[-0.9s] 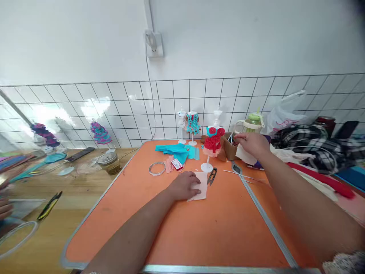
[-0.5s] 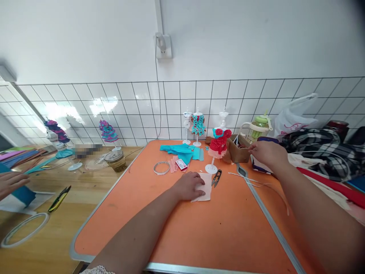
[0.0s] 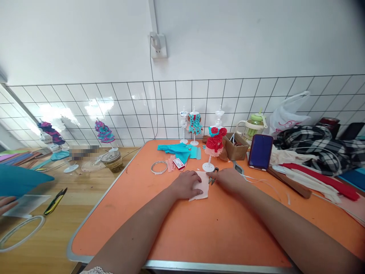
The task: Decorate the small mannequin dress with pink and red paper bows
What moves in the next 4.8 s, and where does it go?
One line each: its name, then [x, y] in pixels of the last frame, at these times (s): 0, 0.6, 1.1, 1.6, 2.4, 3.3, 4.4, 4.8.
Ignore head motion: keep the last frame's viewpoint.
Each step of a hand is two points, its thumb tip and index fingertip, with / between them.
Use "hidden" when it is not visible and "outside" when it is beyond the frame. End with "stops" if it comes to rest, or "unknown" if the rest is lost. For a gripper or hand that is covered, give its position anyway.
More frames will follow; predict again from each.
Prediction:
pale pink paper piece: [202, 186] [201, 184] [206, 192] [206, 199] [216, 203] [212, 188] [212, 184] [213, 185]
left hand: [202, 193]/[201, 183] [202, 182]/[196, 180] [204, 193]/[204, 185] [206, 194]/[207, 191] [219, 222]/[220, 197] [209, 199]/[211, 194] [211, 197]/[211, 201] [210, 195]/[210, 200]
right hand: [219, 178]/[212, 175] [218, 171]/[215, 165] [213, 203]/[206, 203] [217, 204]/[216, 209] [224, 181]/[217, 179] [221, 198]/[218, 198] stops

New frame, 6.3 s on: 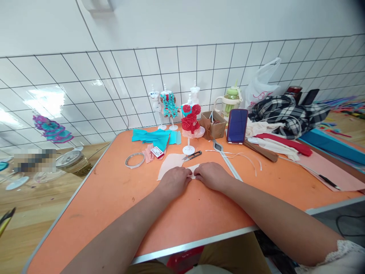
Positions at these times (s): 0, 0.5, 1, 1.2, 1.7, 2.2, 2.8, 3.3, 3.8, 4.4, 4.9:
pale pink paper piece: [193, 170] [192, 170] [192, 169] [192, 171] [192, 174] [193, 175] [193, 177] [196, 178] [189, 185] [188, 188] [183, 188]
pale pink paper piece: [172, 163] [172, 163] [172, 163] [172, 163] [172, 163] [172, 163] [172, 163] [182, 155] [177, 169] [176, 170] [176, 172]
left hand: [188, 177]/[190, 181] [188, 177]/[188, 182] [189, 177]/[188, 181] [189, 176]/[189, 180] [189, 176]/[189, 180] [189, 176]/[190, 179] [189, 176]/[190, 180] [188, 180]/[189, 183] [179, 188]/[181, 191] [178, 191]/[180, 194] [176, 192]/[181, 192]
right hand: [199, 176]/[197, 178] [198, 176]/[197, 177] [198, 175]/[197, 177] [198, 176]/[198, 177] [198, 175]/[198, 178] [198, 175]/[198, 177] [197, 176]/[197, 177] [193, 156]/[195, 157] [190, 177]/[187, 179] [191, 177]/[181, 176] [188, 185]/[185, 187]

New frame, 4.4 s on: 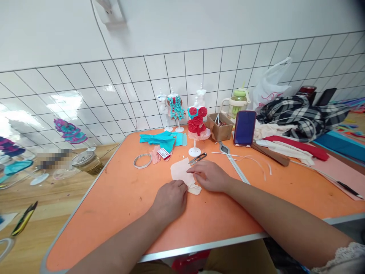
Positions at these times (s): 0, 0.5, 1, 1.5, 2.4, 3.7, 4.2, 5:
pale pink paper piece: [194, 190] [189, 190] stops
pale pink paper piece: [182, 171] [183, 173] [183, 173] [182, 172] [184, 173] [184, 178] [185, 181] [186, 187]
right hand: [197, 179]/[187, 178] [194, 187]/[191, 188] stops

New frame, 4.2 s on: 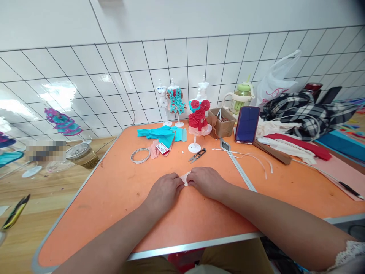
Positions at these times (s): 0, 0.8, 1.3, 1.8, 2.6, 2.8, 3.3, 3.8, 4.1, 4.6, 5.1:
pale pink paper piece: [186, 184] [186, 184] [187, 183] [183, 187] [189, 179] [195, 166] [200, 173] [199, 170] [189, 160] [182, 153] [190, 153]
pale pink paper piece: [185, 178] [186, 184] [187, 183] [183, 187] [188, 177] [194, 163] [199, 170] [198, 167] [188, 158] [181, 151] [191, 150]
left hand: [182, 184]/[184, 189] [182, 187]/[185, 186] [186, 183]/[188, 185] [184, 187]/[187, 185] [179, 180]/[181, 184] [186, 169]/[187, 172] [192, 175]/[194, 175] [191, 173]/[192, 174] [183, 165]/[184, 166] [178, 159]/[179, 161] [183, 162]/[183, 162]
right hand: [191, 182]/[190, 184] [191, 183]/[191, 184] [191, 183]/[193, 184] [192, 186]/[194, 189] [208, 153]/[205, 149] [218, 145]/[215, 142] [201, 147]/[199, 148] [202, 149]/[201, 149] [203, 147]/[202, 148] [185, 164]/[183, 168] [184, 164]/[186, 165]

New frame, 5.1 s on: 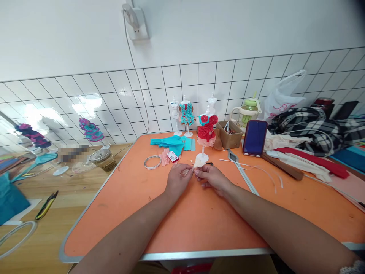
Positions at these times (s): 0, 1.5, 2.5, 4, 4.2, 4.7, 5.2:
pale pink paper piece: [200, 161] [198, 169] [204, 188] [189, 177] [197, 170] [198, 167] [196, 165]
pale pink paper piece: [200, 159] [198, 167] [206, 185] hidden [197, 169] [198, 166] [194, 162]
left hand: [193, 170]/[193, 170] [192, 171]/[194, 172] [196, 187]/[203, 191] [194, 177]/[195, 179] [191, 173]/[191, 175] [190, 174]/[192, 177] [195, 171]/[192, 173]
right hand: [194, 172]/[195, 173] [197, 175]/[195, 172] [202, 174]/[197, 174] [198, 175]/[196, 177] [201, 172]/[197, 171] [195, 171]/[195, 175] [195, 171]/[195, 174]

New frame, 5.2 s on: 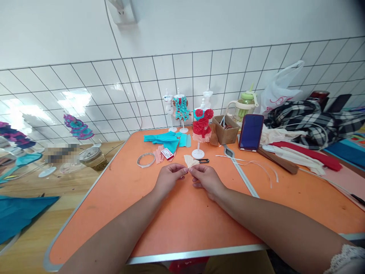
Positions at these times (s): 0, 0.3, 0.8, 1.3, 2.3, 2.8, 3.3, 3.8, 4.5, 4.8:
pale pink paper piece: [191, 162] [190, 163] [192, 162] [193, 166] [193, 165] [192, 167] [192, 173] [188, 171] stops
pale pink paper piece: [189, 160] [188, 160] [189, 159] [192, 163] [192, 163] [192, 165] [193, 171] [188, 171] stops
left hand: [189, 169]/[187, 171] [187, 168]/[188, 168] [187, 169]/[188, 166] [188, 173]/[188, 158] [190, 172]/[187, 155] [187, 174]/[189, 171] [186, 175]/[188, 174] [184, 172]/[187, 172] [187, 176]/[190, 173] [187, 175]/[191, 173]
right hand: [189, 168]/[190, 171] [189, 168]/[191, 170] [191, 168]/[189, 160] [190, 173]/[183, 170] [190, 170]/[190, 171] [191, 171]/[188, 166] [189, 184]/[185, 167] [193, 170]/[190, 168] [191, 175]/[184, 166] [190, 172]/[187, 170]

